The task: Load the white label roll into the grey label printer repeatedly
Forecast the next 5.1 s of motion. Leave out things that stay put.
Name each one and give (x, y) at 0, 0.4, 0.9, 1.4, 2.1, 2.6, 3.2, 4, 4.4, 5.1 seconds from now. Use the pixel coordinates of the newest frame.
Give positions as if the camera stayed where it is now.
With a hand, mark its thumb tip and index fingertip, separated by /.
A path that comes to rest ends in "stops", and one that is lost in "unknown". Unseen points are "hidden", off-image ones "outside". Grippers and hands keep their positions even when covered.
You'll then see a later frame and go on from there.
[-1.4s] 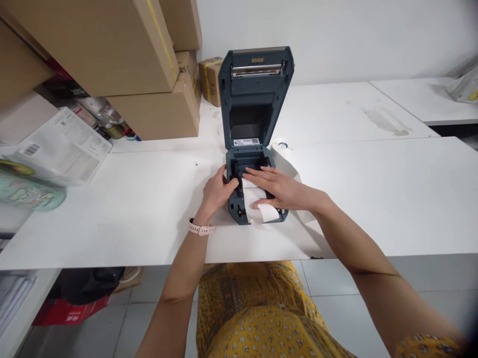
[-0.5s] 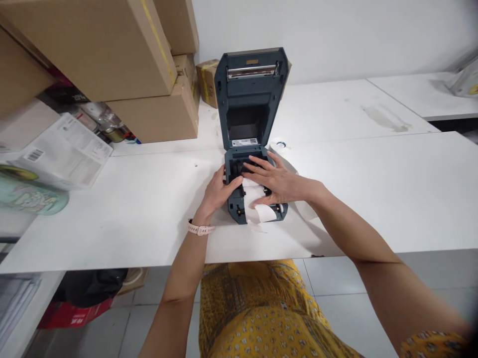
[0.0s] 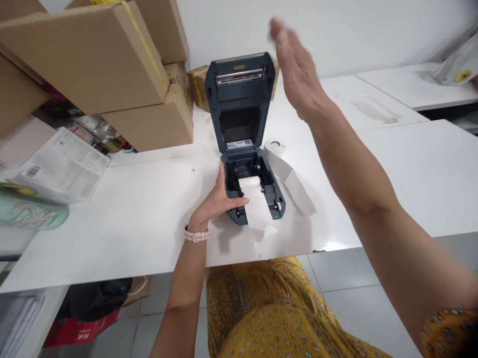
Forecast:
grey label printer: (245, 155) (256, 167) (253, 179) (252, 180) (257, 183) (254, 182) (253, 181) (256, 174) (250, 156) (245, 151)
small white paper roll: (249, 184) (250, 183) (260, 236) (261, 234) (261, 232) (260, 232) (262, 235) (250, 183) stops
left hand: (248, 198)/(223, 157) (270, 242)/(275, 225) (248, 261)/(259, 263) (270, 222)/(276, 243) (265, 237)/(278, 245) (277, 236)/(279, 252) (269, 239)/(275, 253) (241, 175)/(232, 159) (237, 177)/(222, 158) (237, 176)/(222, 158)
right hand: (279, 33)/(270, 24) (297, 147)/(267, 129) (276, 210)/(256, 197) (274, 209)/(254, 195) (280, 212)/(262, 199) (266, 203)/(256, 192) (271, 205)/(261, 190) (287, 186)/(310, 127) (313, 75)/(266, 60) (264, 56)/(249, 45)

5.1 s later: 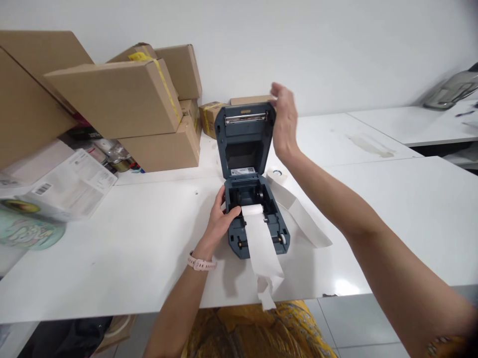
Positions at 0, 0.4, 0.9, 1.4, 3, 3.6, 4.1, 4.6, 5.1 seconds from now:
small white paper roll: (252, 211) (252, 207) (252, 208) (272, 188) (293, 196) stops
large white label roll: (277, 177) (277, 177) (277, 177) hidden (291, 162) (248, 203) stops
left hand: (240, 205)/(226, 185) (237, 207)/(225, 184) (235, 207)/(227, 185) (236, 206)/(228, 185) (234, 209)/(225, 183) (232, 209)/(225, 184) (233, 207)/(227, 184) (261, 230)/(263, 209) (278, 253)/(271, 223)
right hand: (268, 108)/(255, 97) (244, 196)/(242, 202) (248, 198)/(247, 205) (279, 201)/(262, 189) (274, 172)/(264, 159) (240, 218)/(237, 197) (259, 262)/(242, 227) (252, 295)/(246, 246) (275, 280)/(265, 265)

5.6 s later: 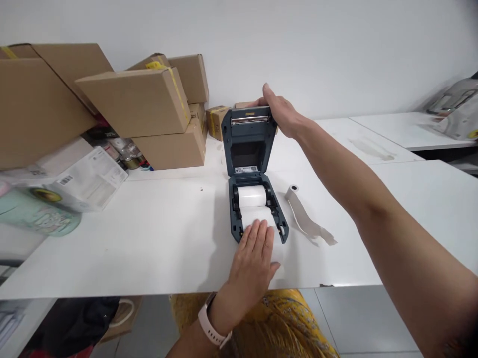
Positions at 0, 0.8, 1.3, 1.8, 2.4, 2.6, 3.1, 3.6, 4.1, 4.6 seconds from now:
grey label printer: (251, 178) (254, 203) (255, 204) (255, 203) (255, 203) (255, 203) (255, 206) (256, 192) (250, 181) (254, 180)
large white label roll: (252, 197) (261, 226) (271, 257) (271, 269) (267, 265) (268, 267) (254, 197) stops
left hand: (278, 259)/(272, 228) (261, 236)/(260, 210) (249, 243)/(249, 219) (268, 260)/(269, 267) (265, 259)/(269, 270) (257, 260)/(258, 273) (236, 236)/(228, 212) (219, 198)/(219, 179) (242, 201)/(230, 182) (239, 200)/(230, 183)
right hand: (261, 77)/(248, 101) (277, 239)/(262, 216) (281, 238)/(263, 220) (283, 236)/(261, 223) (261, 223)/(250, 201) (254, 231)/(247, 206) (288, 220)/(283, 193) (297, 177)/(276, 157) (272, 83)/(254, 104) (251, 174)/(246, 161)

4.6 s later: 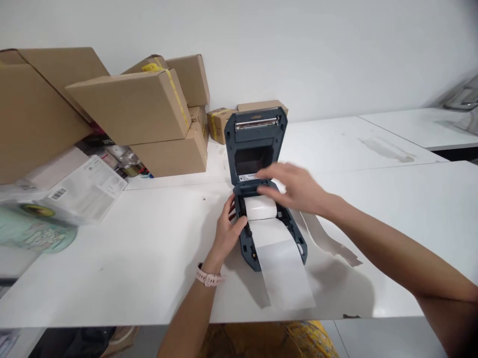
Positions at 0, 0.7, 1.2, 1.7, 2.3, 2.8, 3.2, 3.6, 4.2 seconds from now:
small white paper roll: (314, 225) (314, 225) (314, 225) (314, 225) (314, 225) (322, 196) (256, 216) stops
large white label roll: (260, 208) (273, 193) (295, 181) (289, 177) (286, 183) stops
left hand: (245, 214)/(235, 192) (242, 218)/(225, 191) (241, 216)/(231, 191) (242, 216)/(232, 190) (241, 217)/(231, 190) (242, 218)/(234, 190) stops
right hand: (259, 186)/(252, 171) (291, 215)/(254, 186) (296, 187)/(287, 167) (289, 183)/(286, 165) (308, 189)/(298, 181) (344, 198)/(308, 193) (259, 215)/(252, 208) (260, 223)/(249, 219) (267, 273)/(253, 240)

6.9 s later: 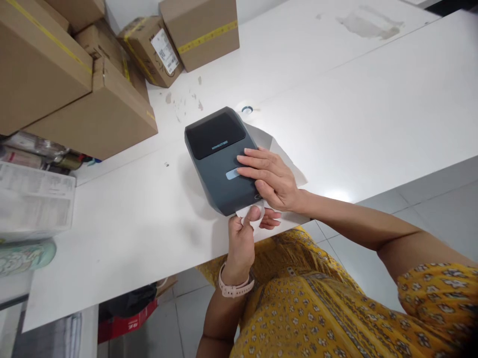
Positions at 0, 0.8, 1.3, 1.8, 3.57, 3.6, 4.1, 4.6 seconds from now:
grey label printer: (224, 161) (223, 161) (224, 159) (211, 133) (211, 130) (211, 129) (212, 131) (213, 133)
small white paper roll: (251, 213) (249, 218) (249, 218) (249, 218) (318, 104) (310, 111) (270, 136) (270, 136)
large white label roll: (247, 113) (247, 113) (247, 113) (247, 113) (247, 113) (247, 113) (247, 113) (266, 83)
left hand: (259, 203)/(273, 216) (198, 220)/(205, 207) (182, 206)/(181, 174) (216, 169)/(194, 149) (207, 171)/(188, 150) stops
right hand: (259, 184)/(234, 173) (233, 186)/(232, 182) (275, 174)/(243, 109) outside (304, 124)/(284, 113) (300, 131)/(283, 120) (272, 113)/(260, 102) (263, 84)/(243, 99)

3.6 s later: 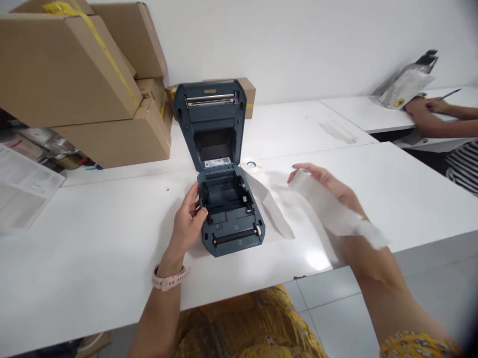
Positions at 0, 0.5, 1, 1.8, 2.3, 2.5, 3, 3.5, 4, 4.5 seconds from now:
grey label printer: (222, 171) (222, 173) (223, 175) (221, 172) (220, 174) (220, 175) (219, 175) (219, 178) (229, 179) (229, 203)
small white paper roll: (301, 182) (267, 188) stops
large white label roll: (251, 168) (251, 168) (271, 152) (222, 196) (219, 197) (219, 198) (222, 197) (224, 196) (227, 195) (241, 265)
left hand: (208, 206)/(197, 182) (208, 205)/(198, 183) (206, 206)/(198, 184) (206, 209)/(197, 183) (207, 208)/(199, 184) (208, 208)/(200, 186) (226, 222)/(202, 187) (226, 223)/(203, 185) (252, 273)/(249, 238) (223, 280)/(220, 259)
right hand: (293, 194)/(280, 181) (272, 172)/(263, 161) (269, 153)/(252, 157) (215, 213)/(210, 189) (235, 257)/(217, 228) (232, 264)/(215, 229) (250, 164)/(240, 145) (231, 82)/(219, 78) (248, 146)/(237, 121) (254, 248)/(243, 220)

